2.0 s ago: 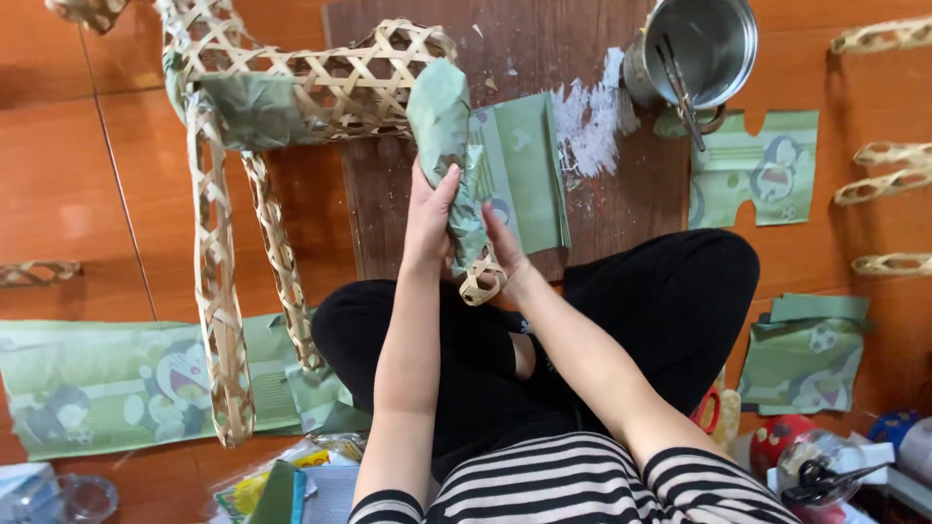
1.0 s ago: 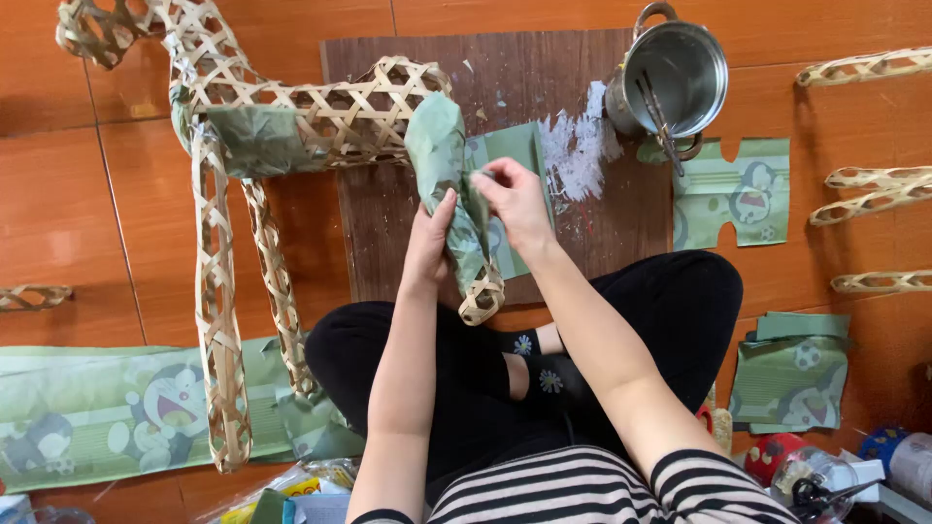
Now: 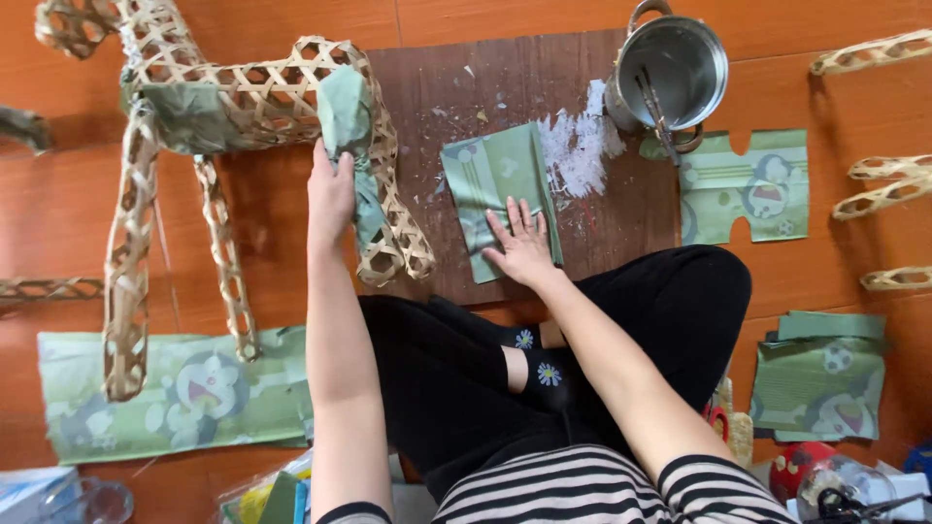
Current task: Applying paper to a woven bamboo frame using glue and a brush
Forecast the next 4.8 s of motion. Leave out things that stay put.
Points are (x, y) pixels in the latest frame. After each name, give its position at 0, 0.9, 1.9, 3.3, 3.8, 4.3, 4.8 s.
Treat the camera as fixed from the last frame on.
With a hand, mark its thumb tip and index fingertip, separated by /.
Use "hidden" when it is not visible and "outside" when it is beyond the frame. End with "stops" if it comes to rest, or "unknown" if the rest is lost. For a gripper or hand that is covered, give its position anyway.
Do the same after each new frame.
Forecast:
long dark glue brush: (658, 116) (658, 116) (667, 120) (537, 296) (481, 176) (588, 272) (474, 184)
green cartoon paper sheet: (495, 196) (502, 197) (511, 182) (487, 190) (487, 177) (487, 181) (492, 184)
left hand: (350, 152)/(324, 139) (489, 245)/(490, 240) (492, 242)/(481, 234) (477, 229)/(479, 230) (481, 224)/(484, 223) (493, 229)/(491, 227) (493, 230)/(492, 228)
right hand: (483, 253)/(487, 216) (496, 227)/(494, 198) (679, 160)/(667, 150) (559, 334)/(545, 298) (503, 212)/(501, 187) (603, 286)/(594, 278) (512, 217)/(493, 191)

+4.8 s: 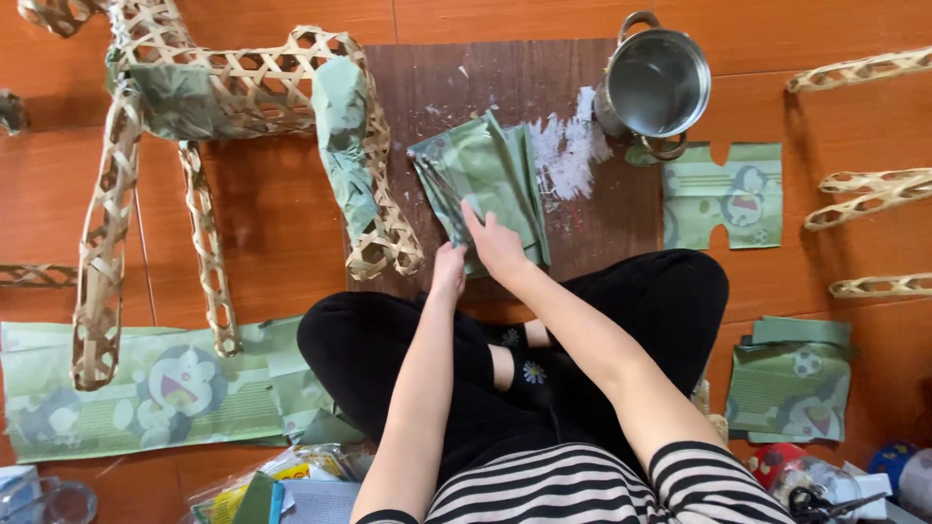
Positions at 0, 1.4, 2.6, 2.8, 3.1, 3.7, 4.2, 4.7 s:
woven bamboo horse frame: (226, 92) (226, 92) (368, 115) (356, 97) (374, 68) (375, 65) (378, 79) (355, 82)
long dark glue brush: (451, 189) (662, 146) stops
green cartoon paper sheet: (469, 189) (520, 176) (562, 333) (466, 268) (418, 192) (384, 175) (382, 193) (370, 183)
crumpled green paper wrap: (345, 143) (345, 143) (517, 59) (512, 43) (524, 26) (525, 28) (533, 44) (508, 25)
left hand: (468, 238)/(467, 235) (433, 315)/(435, 306) (489, 289)/(482, 256) (345, 239)/(402, 236) (360, 195)/(357, 181) (332, 162)/(336, 170) (317, 144)/(311, 139) (330, 139)/(312, 104)
right hand: (488, 225)/(469, 198) (558, 190)/(547, 184) (516, 281)/(483, 291) (416, 208)/(403, 213) (364, 123)/(369, 131) (328, 107)/(348, 103) (334, 121)/(349, 109) (376, 157)/(357, 65)

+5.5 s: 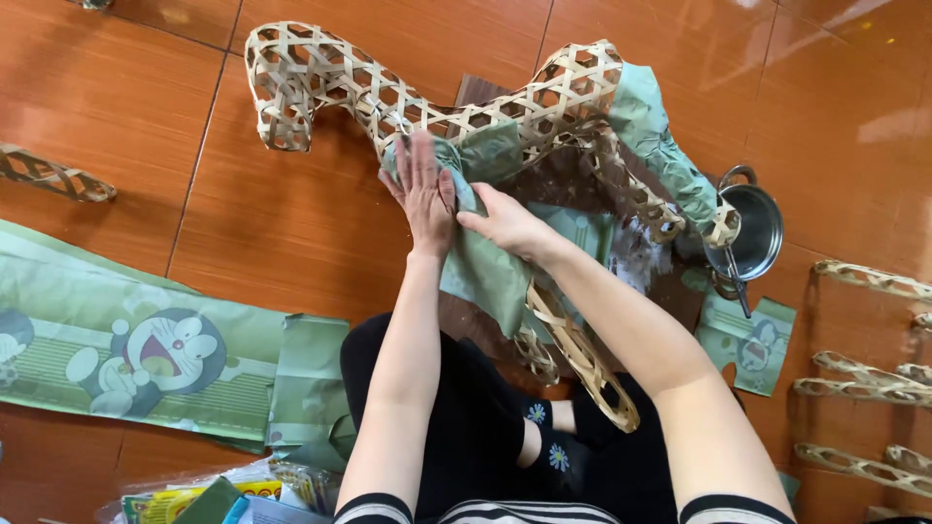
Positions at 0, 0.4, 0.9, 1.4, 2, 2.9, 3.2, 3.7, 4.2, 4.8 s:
woven bamboo horse frame: (473, 131) (479, 129) (455, 128) (453, 129) (449, 131) (444, 119) (435, 107) (378, 17) (298, 63) (279, 49)
long dark glue brush: (734, 274) (734, 274) (734, 274) (734, 274) (734, 274) (734, 274) (734, 274) (734, 274) (663, 209) (643, 232)
green cartoon paper sheet: (484, 255) (468, 226) (469, 232) (468, 224) (431, 189) (428, 195) (423, 167) (572, 93) (411, 137) (401, 161)
green cartoon paper sheet: (580, 247) (580, 247) (580, 247) (580, 247) (580, 247) (580, 247) (580, 247) (580, 247) (580, 247) (552, 225)
crumpled green paper wrap: (658, 146) (653, 147) (630, 137) (632, 141) (606, 134) (607, 139) (596, 128) (426, 61) (238, 178) (224, 161)
left hand: (448, 170)/(441, 134) (437, 178)/(415, 159) (453, 181)/(387, 165) (451, 183)/(386, 166) (470, 228)/(458, 234) (390, 164)/(436, 184) (455, 255)/(409, 254) (440, 190)/(462, 188) (386, 158)/(414, 154) (461, 281)/(453, 279)
right hand: (454, 223)/(464, 188) (447, 201)/(454, 180) (565, 200)/(546, 265) (516, 192)/(481, 190) (432, 226)/(428, 200) (495, 266)/(480, 244) (509, 243)/(479, 212) (629, 212)/(628, 173) (669, 242)/(672, 224) (639, 260)/(631, 251)

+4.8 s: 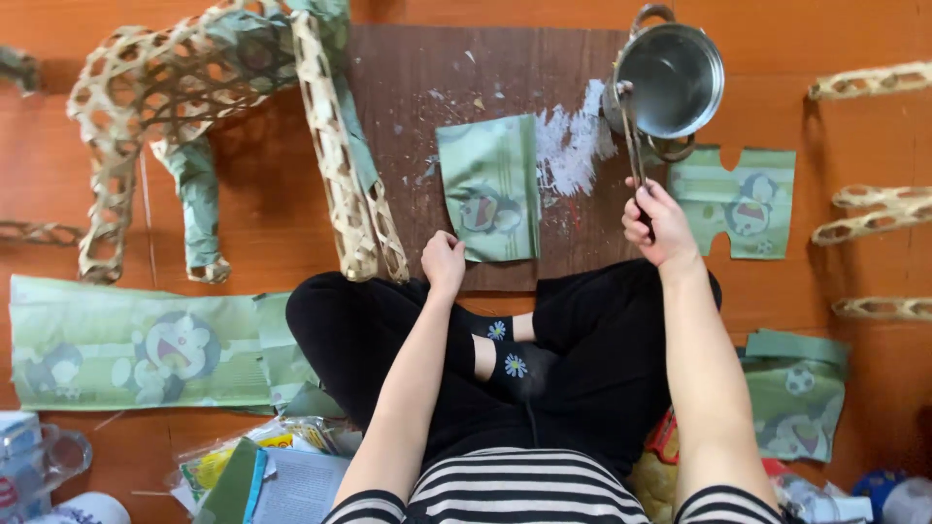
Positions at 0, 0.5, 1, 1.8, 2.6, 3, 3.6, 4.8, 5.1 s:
woven bamboo horse frame: (204, 70) (204, 70) (204, 70) (204, 70) (204, 70) (204, 70) (204, 70) (237, 102) (268, 146)
long dark glue brush: (635, 153) (568, 254) (446, 204) (450, 196) (514, 290) (434, 184) (638, 115) (674, 176) (674, 176)
green cartoon paper sheet: (488, 189) (465, 186) (456, 192) (462, 183) (458, 188) (455, 185) (475, 192) (608, 277) (561, 425)
crumpled green paper wrap: (197, 201) (197, 201) (197, 201) (197, 201) (197, 201) (197, 201) (197, 201) (212, 227) (259, 272)
left hand: (464, 247)/(454, 246) (461, 240)/(452, 240) (455, 238)/(451, 238) (441, 230)/(447, 230) (438, 225)/(442, 228) (442, 230)/(446, 231) (458, 231)/(458, 238) (351, 188)/(374, 186) (411, 180)/(414, 177)
right hand: (637, 187)/(627, 178) (579, 263)/(578, 241) (490, 244)/(470, 212) (473, 240)/(477, 205) (537, 332)/(528, 306) (460, 220)/(455, 200) (648, 143)/(654, 146) (617, 293)/(602, 289) (585, 375)/(545, 381)

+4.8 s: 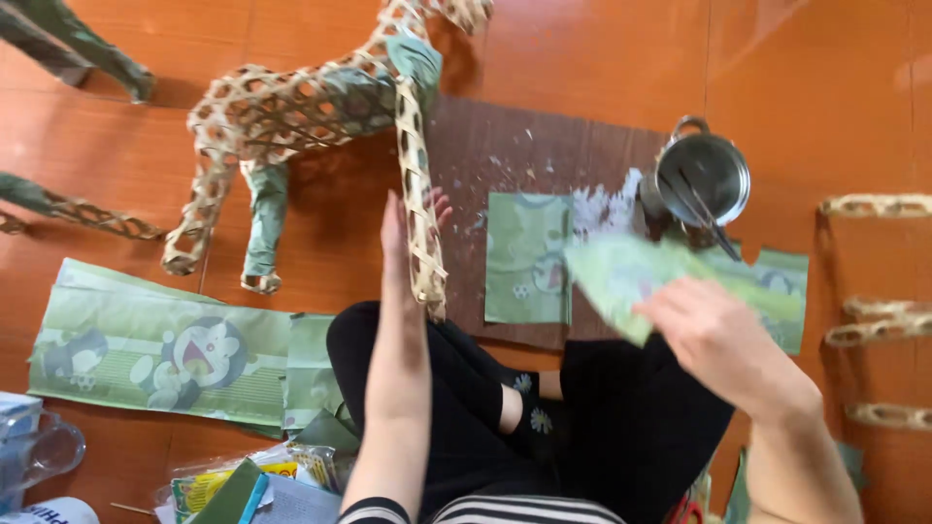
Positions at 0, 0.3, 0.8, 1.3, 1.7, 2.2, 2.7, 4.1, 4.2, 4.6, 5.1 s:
woven bamboo horse frame: (313, 109) (338, 149) (357, 147) (357, 147) (357, 147) (337, 138) (355, 138) (362, 104) (373, 92) (432, 95) (330, 61)
green cartoon paper sheet: (655, 284) (622, 398) (517, 261) (485, 224) (470, 234) (467, 241) (464, 236) (464, 128) (466, 118) (456, 133) (390, 84)
crumpled green paper wrap: (266, 218) (307, 263) (308, 270) (308, 270) (308, 270) (288, 261) (300, 256) (314, 220) (321, 213) (340, 226) hidden
left hand: (403, 196)/(424, 197) (464, 192)/(464, 191) (369, 204)/(434, 195) (424, 212)/(424, 217) (428, 214)/(427, 220) (439, 143)/(440, 121) (477, 150)/(446, 108) (460, 246)/(480, 262) (457, 280)/(473, 291) (445, 305)/(456, 312) (477, 281)/(481, 281)
right hand: (660, 303)/(645, 298) (638, 363)/(602, 364) (464, 144)/(483, 149) (463, 100)/(482, 112) (449, 139)/(467, 113) (435, 154)/(444, 96) (459, 229)/(483, 181) (448, 197)/(449, 178) (455, 193)/(463, 177) (542, 255)/(538, 249) (586, 287)/(589, 289)

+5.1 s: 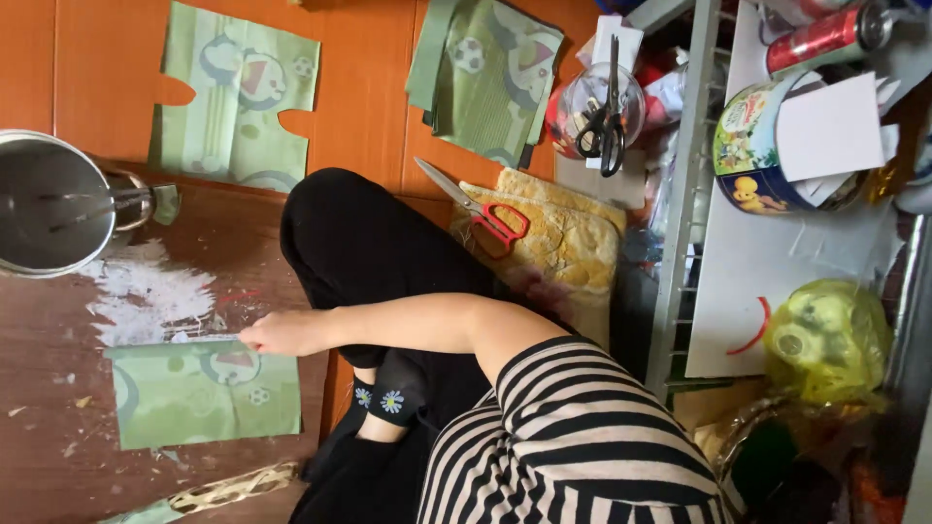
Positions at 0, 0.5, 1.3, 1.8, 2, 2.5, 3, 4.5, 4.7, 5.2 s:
green cartoon paper sheet: (495, 80) (495, 80) (495, 80) (495, 80) (495, 80) (495, 80) (495, 80) (330, 311) (344, 327) (345, 333)
left hand: (246, 521)/(257, 489) (282, 396)/(282, 387) (256, 469)/(253, 463) (248, 488)/(250, 460) (253, 486)/(255, 462) (263, 464)/(263, 450) (320, 448)/(306, 448) (294, 393)/(294, 372) (316, 376)/(310, 368) (331, 390)/(311, 382)
right hand: (257, 351)/(259, 345) (308, 398)/(221, 395) (250, 475)/(229, 482) (209, 450)/(213, 450) (158, 338)/(157, 335) (204, 273)/(154, 257) (180, 265)/(191, 257) (336, 407)/(344, 394) (333, 378)/(321, 367) (351, 306)/(351, 289)

